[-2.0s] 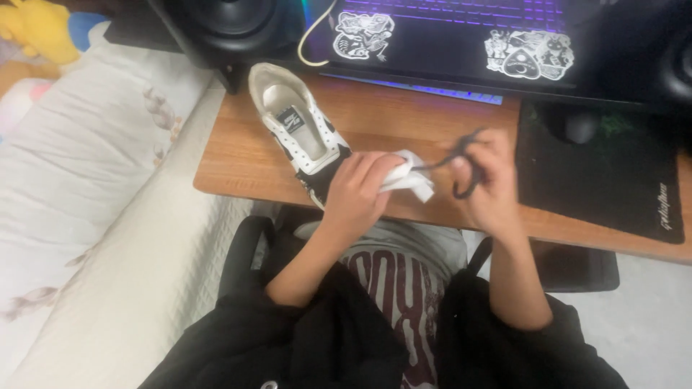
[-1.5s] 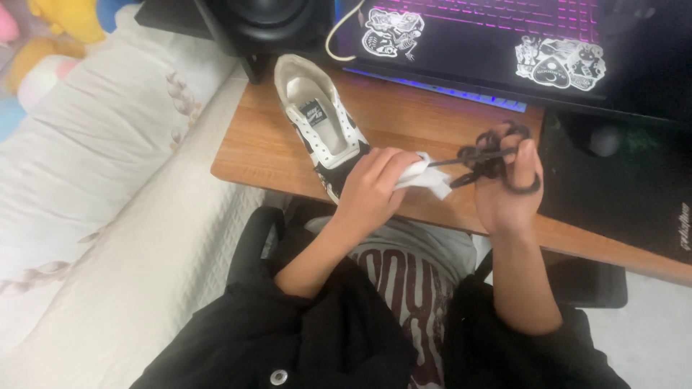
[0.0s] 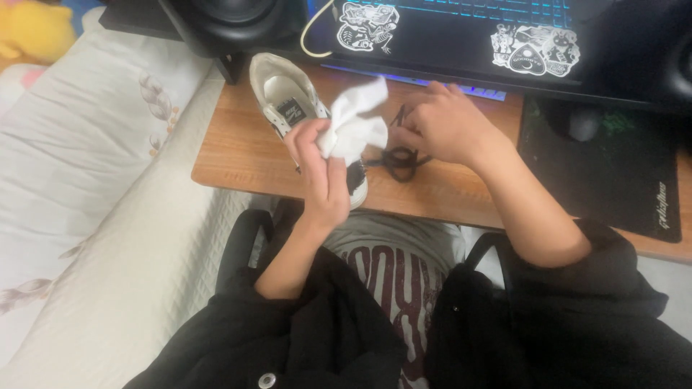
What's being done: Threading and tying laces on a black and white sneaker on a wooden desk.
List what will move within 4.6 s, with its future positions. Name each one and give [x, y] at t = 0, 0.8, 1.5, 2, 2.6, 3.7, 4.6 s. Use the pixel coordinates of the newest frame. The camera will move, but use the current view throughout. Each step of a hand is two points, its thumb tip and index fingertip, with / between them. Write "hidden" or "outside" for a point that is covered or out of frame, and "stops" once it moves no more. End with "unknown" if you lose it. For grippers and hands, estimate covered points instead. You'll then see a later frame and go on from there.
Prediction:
black and white sneaker: [299, 123] [299, 123] [306, 131] [308, 131] [312, 131] [324, 141] [334, 140]
black shoelace: [401, 155] [405, 147] [406, 146] [412, 149] [486, 162] [425, 156] [473, 153]
crumpled white tissue: [355, 121] [545, 121] [558, 146] stops
left hand: [333, 152]/[330, 120] [332, 142]/[342, 135] [310, 145]/[295, 133] [326, 145]/[317, 141] [338, 138]/[327, 148] [344, 150]/[343, 157] [342, 152]/[349, 157]
right hand: [394, 136]/[412, 139] [539, 150]/[535, 121] [439, 155]/[439, 143] [456, 158]/[458, 146] [537, 105]/[513, 100] [420, 110]/[424, 101] [383, 122]/[386, 127]

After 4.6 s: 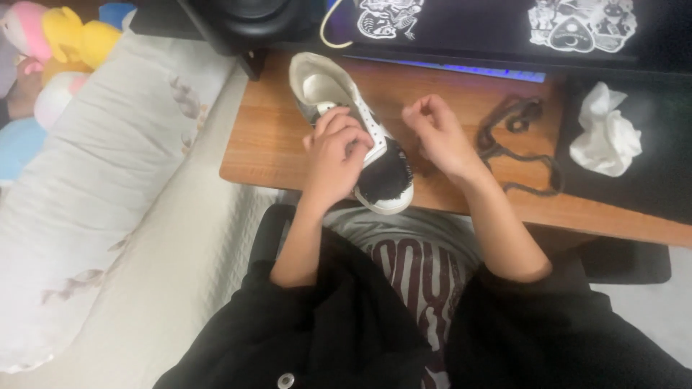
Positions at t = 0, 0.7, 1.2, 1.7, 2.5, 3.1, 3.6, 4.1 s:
black and white sneaker: [354, 134] [354, 138] [354, 137] [352, 138] [347, 134] [358, 129] [355, 136] [343, 146]
black shoelace: [504, 143] [498, 146] [495, 150] [484, 147] [493, 126] [500, 130] [480, 150] [489, 138]
left hand: [362, 145]/[371, 151] [367, 153]/[376, 157] [368, 153]/[373, 153] [373, 150]/[375, 147] [356, 127]/[355, 131] [358, 122]/[353, 124] [359, 169]/[355, 145] [376, 165]/[374, 146]
right hand: [405, 112]/[409, 117] [395, 150]/[389, 143] [391, 156]/[396, 150] [376, 154]/[376, 136] [378, 156]/[380, 118] [476, 165]/[480, 151] [477, 122]/[479, 112] [391, 148]/[390, 144]

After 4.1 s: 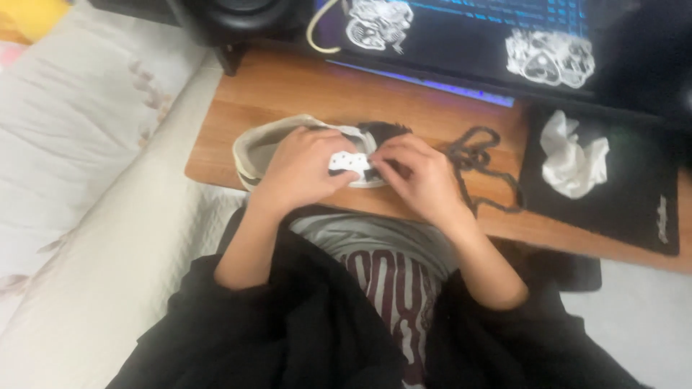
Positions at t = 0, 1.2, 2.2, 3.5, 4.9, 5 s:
left hand: [358, 177]/[357, 157] [354, 162]/[365, 160] [348, 160]/[363, 157] [328, 158]/[324, 155] [354, 144]/[353, 146] [353, 141]/[351, 144]
right hand: [375, 162]/[374, 157] [366, 177]/[368, 151] [367, 168]/[376, 153] [348, 149]/[349, 145] [358, 152]/[353, 145] [358, 153]/[353, 146]

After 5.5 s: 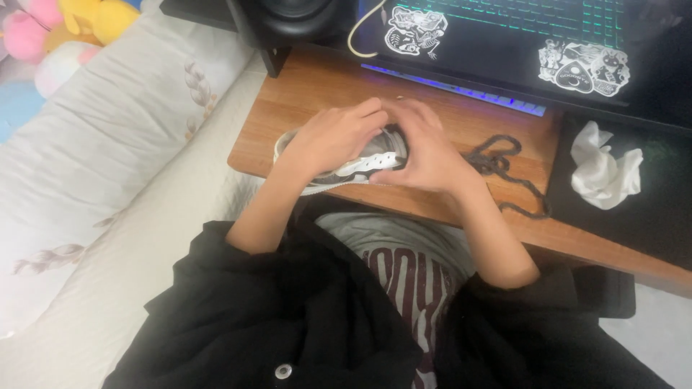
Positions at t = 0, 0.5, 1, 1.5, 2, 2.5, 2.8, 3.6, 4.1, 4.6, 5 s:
black shoelace: [494, 165] [494, 164] [489, 165] [480, 171] [573, 106] [477, 166] [502, 156] [504, 146] [494, 147] [498, 146] [509, 144]
left hand: [378, 129]/[380, 131] [365, 127]/[370, 133] [360, 127]/[361, 128] [362, 138]/[365, 138] [358, 137]/[362, 132] [370, 140]/[376, 136] [367, 138]/[368, 141] [368, 124]/[371, 123] [369, 120]/[371, 124] [394, 137]/[394, 131] [408, 140]/[412, 128]
right hand: [367, 185]/[377, 107] [365, 184]/[380, 131] [363, 187]/[379, 132] [476, 171]/[466, 158] [691, 75]/[674, 57] [468, 158]/[468, 117] [354, 189]/[368, 138] [392, 145]/[385, 131] [401, 149]/[403, 147] [410, 149]/[408, 149] [399, 142]/[402, 137]

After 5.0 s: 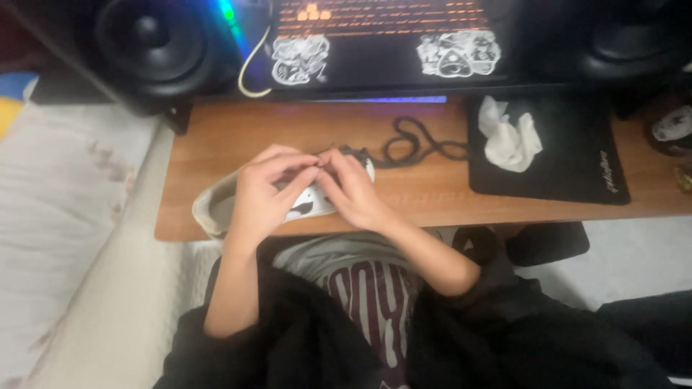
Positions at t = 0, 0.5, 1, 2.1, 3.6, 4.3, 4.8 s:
black shoelace: [411, 146] [413, 145] [411, 143] [307, 172] [390, 153] [380, 158] [392, 153]
crumpled white tissue: [508, 136] [508, 136] [508, 136] [420, 116] [497, 157] stops
left hand: [316, 170]/[316, 158] [310, 175]/[315, 172] [292, 165]/[299, 159] [274, 153]/[279, 142] [242, 148]/[218, 132] [224, 139]/[220, 120] [300, 171]/[301, 185]
right hand: [313, 172]/[316, 165] [312, 185]/[316, 150] [318, 216]/[317, 158] [426, 95]/[434, 105] [309, 226]/[308, 164] [287, 159]/[291, 169] [268, 160]/[262, 151]

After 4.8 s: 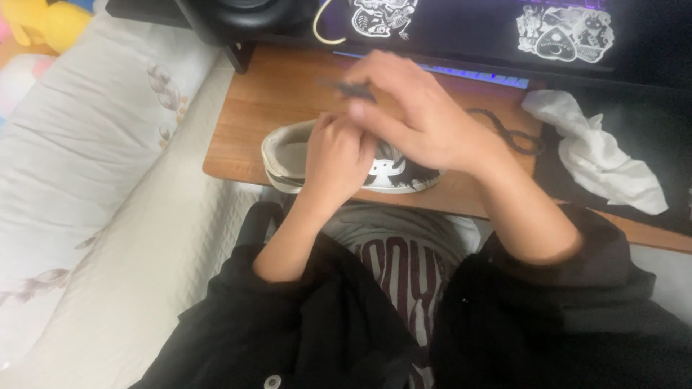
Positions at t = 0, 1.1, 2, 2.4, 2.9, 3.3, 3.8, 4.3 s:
black and white sneaker: [355, 160] [358, 158] [353, 160] [349, 158] [361, 147] [357, 131] [353, 140] [355, 166]
black shoelace: [492, 124] [462, 127] [488, 147] [475, 148] [399, 134] [392, 111] [381, 119] [386, 151]
left hand: [365, 128]/[363, 143] [358, 110]/[370, 129] [351, 104]/[364, 121] [312, 69]/[332, 98] [285, 88]/[291, 119] [272, 63]/[290, 92] [277, 63]/[292, 93] [292, 94]/[297, 131]
right hand: [354, 106]/[345, 96] [529, 91]/[540, 100] [361, 185]/[367, 118] [363, 182]/[367, 119] [421, 178]/[420, 116] [427, 135]/[419, 105] [444, 123]/[427, 115] [466, 102]/[478, 96]

